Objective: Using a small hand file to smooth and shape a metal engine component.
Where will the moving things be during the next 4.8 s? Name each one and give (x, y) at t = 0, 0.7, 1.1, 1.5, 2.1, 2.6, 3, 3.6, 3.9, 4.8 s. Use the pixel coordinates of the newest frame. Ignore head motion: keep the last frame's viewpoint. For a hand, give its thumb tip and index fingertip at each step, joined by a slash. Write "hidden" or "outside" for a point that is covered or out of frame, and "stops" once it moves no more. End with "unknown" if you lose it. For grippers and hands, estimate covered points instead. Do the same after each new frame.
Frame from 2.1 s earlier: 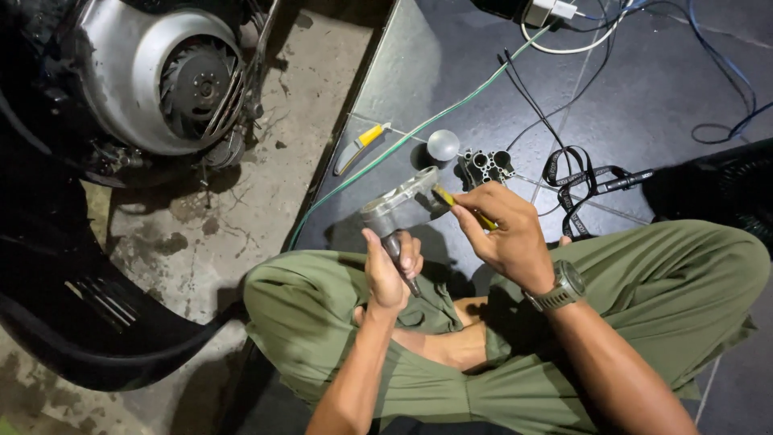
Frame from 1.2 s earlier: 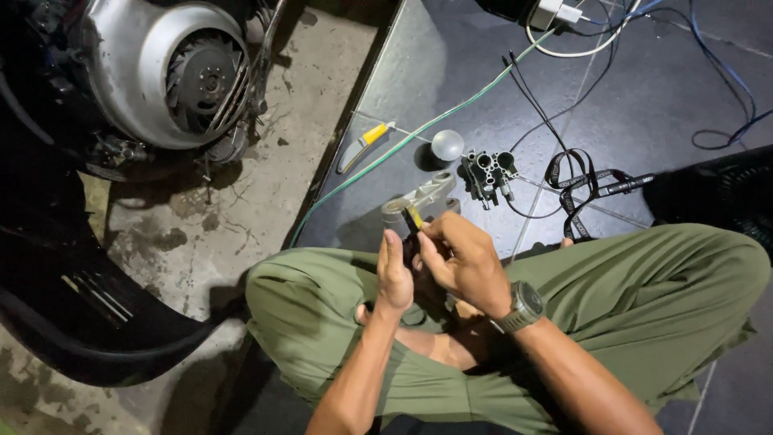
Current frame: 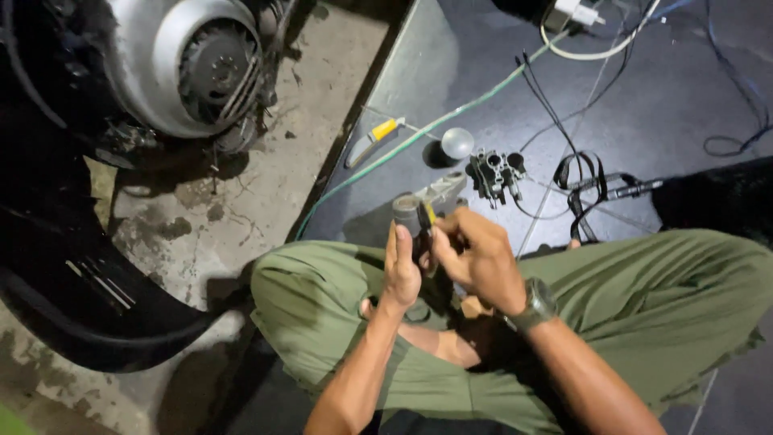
yellow-handled wire brush: (432, 221) (439, 230) (441, 225) (440, 224) (443, 226) (444, 222) (436, 226) (446, 217) (453, 207) (468, 200)
left hand: (394, 224)/(426, 229) (380, 224)/(423, 241) (382, 224)/(421, 251) (403, 232)/(422, 207) (407, 229)/(423, 218) (393, 229)/(422, 235) (396, 226)/(420, 232) (379, 228)/(420, 246) (375, 227)/(420, 264) (370, 227)/(413, 272)
right hand: (433, 232)/(441, 234) (440, 238)/(445, 246) (442, 233)/(446, 236) (442, 232)/(448, 239) (445, 237)/(459, 246) (442, 230)/(452, 239) (438, 235)/(448, 241) (445, 225)/(449, 230) (456, 214)/(459, 222) (469, 205)/(473, 211)

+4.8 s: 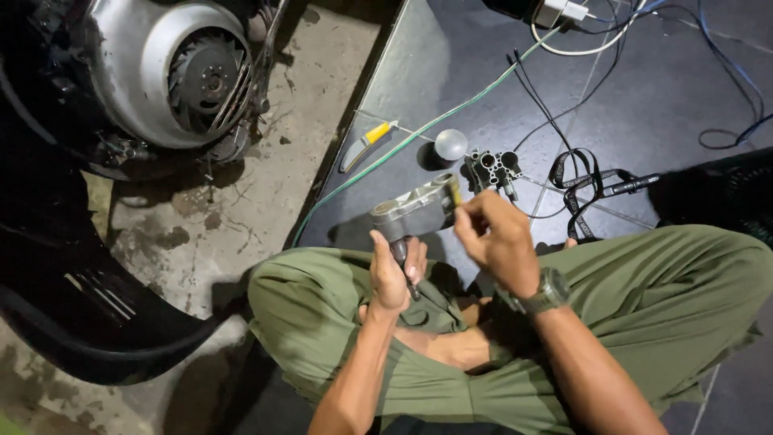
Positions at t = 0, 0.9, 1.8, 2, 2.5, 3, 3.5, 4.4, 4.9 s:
yellow-handled wire brush: (459, 202) (488, 190) (506, 186) (504, 187) (506, 187) (503, 190) (511, 185) (499, 193) (513, 186)
left hand: (363, 232)/(407, 275) (355, 221)/(392, 268) (358, 224)/(392, 275) (357, 225)/(390, 275) (359, 223)/(392, 274) (352, 223)/(388, 275) (358, 225)/(402, 265) (360, 221)/(392, 271) (355, 222)/(392, 271)
right hand: (460, 207)/(463, 213) (480, 192)/(477, 190) (492, 189)/(489, 191) (489, 191)/(486, 192) (489, 192)/(484, 195) (491, 191)/(481, 196) (501, 186)/(495, 191) (481, 199)/(477, 201) (494, 192)/(487, 193)

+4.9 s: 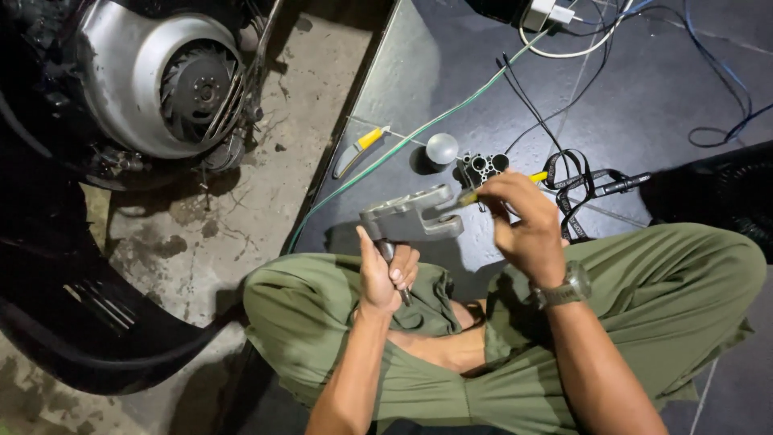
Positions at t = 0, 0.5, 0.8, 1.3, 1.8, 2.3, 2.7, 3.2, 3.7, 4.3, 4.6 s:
grey metal link arm with shaft: (403, 216) (403, 211) (405, 211) (408, 209) (410, 210) (400, 208) (398, 209) (395, 217) (392, 212) (388, 211) (387, 209)
yellow-handled wire brush: (502, 187) (506, 187) (507, 187) (495, 192) (498, 194) (495, 202) (496, 203) (505, 197) (493, 200) (481, 212) (483, 210)
left hand: (349, 226)/(386, 274) (351, 229)/(390, 274) (351, 230)/(392, 273) (355, 233)/(397, 275) (357, 232)/(399, 274) (347, 232)/(391, 272) (342, 235)/(390, 273) (339, 241)/(392, 277) (338, 239)/(386, 276) stops
right hand: (484, 194)/(477, 194) (486, 192)/(478, 190) (490, 193)/(479, 190) (470, 197)/(460, 197) (474, 199)/(462, 195) (480, 212)/(465, 208) (480, 208)/(466, 213) (486, 204)/(472, 207) (477, 219)/(460, 212) (462, 223)/(444, 227) (464, 221)/(446, 222)

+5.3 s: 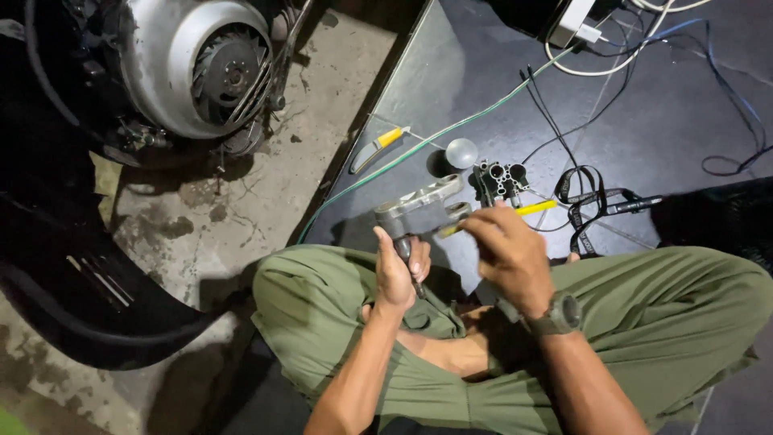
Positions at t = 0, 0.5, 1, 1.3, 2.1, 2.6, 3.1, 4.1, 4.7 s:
grey metal link arm with shaft: (417, 207) (424, 207) (429, 209) (432, 209) (437, 209) stops
yellow-handled wire brush: (498, 216) (499, 215) (497, 214) (493, 213) (493, 211) (492, 214) (466, 219) (459, 222) (459, 213)
left hand: (368, 227)/(409, 269) (379, 228)/(417, 269) (405, 236)/(420, 220) (421, 243)/(424, 228) (424, 240)/(418, 209) (423, 240)/(414, 204) (423, 241)/(415, 205) (422, 241)/(421, 209) (422, 240)/(425, 212)
right hand: (481, 248)/(461, 225) (482, 239)/(463, 221) (480, 219)/(464, 219) (476, 216)/(462, 216) (474, 214)/(464, 213) (472, 216)/(466, 216) (466, 218)/(460, 217) (461, 227)/(465, 233) (461, 217)/(461, 219)

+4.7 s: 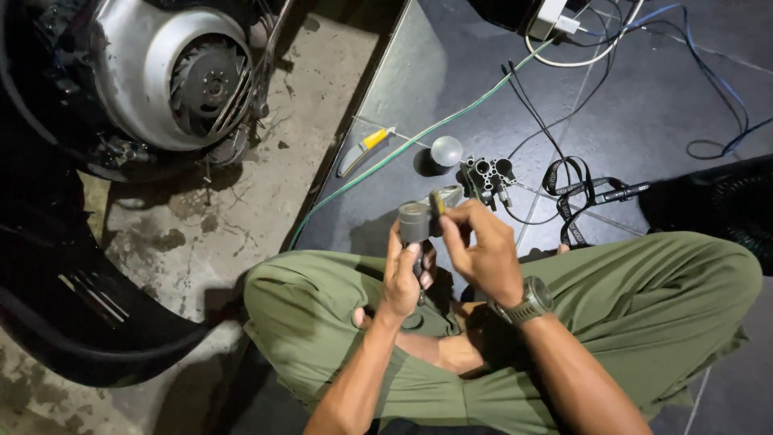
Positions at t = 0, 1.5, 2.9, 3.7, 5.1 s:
yellow-handled wire brush: (443, 214) (442, 230) (439, 237) (432, 244) (433, 235)
left hand: (410, 242)/(412, 214) (405, 241)/(406, 212) (396, 239)/(397, 210) (400, 241)/(401, 211) (394, 238)/(394, 209)
right hand: (445, 218)/(445, 219) (445, 229)/(438, 231) (440, 239)/(439, 237) (432, 251)/(440, 255) (434, 242)/(438, 245)

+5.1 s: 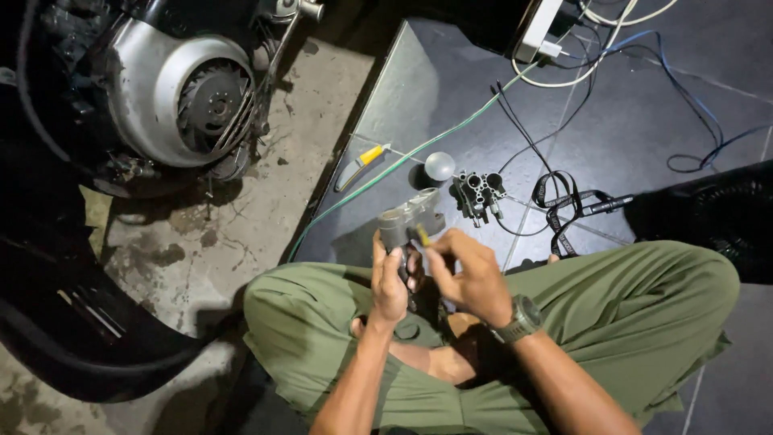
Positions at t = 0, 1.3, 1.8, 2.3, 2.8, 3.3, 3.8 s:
grey metal link arm with shaft: (409, 215) (454, 210) (465, 227) (404, 215) (426, 224) stops
yellow-handled wire brush: (428, 243) (494, 225) (521, 196) (521, 190) (522, 185) (525, 186) (489, 202)
left hand: (391, 248)/(390, 221) (404, 238)/(404, 211) (414, 240)/(409, 214) (420, 226)/(423, 221) (439, 232)/(433, 236) (469, 225)/(444, 216) (394, 231)/(390, 186)
right hand: (428, 250)/(432, 252) (494, 196)/(496, 193) (510, 202)/(524, 182) (520, 200)/(526, 180) (522, 193)/(523, 176) (527, 194)/(528, 178) (493, 211)/(490, 198)

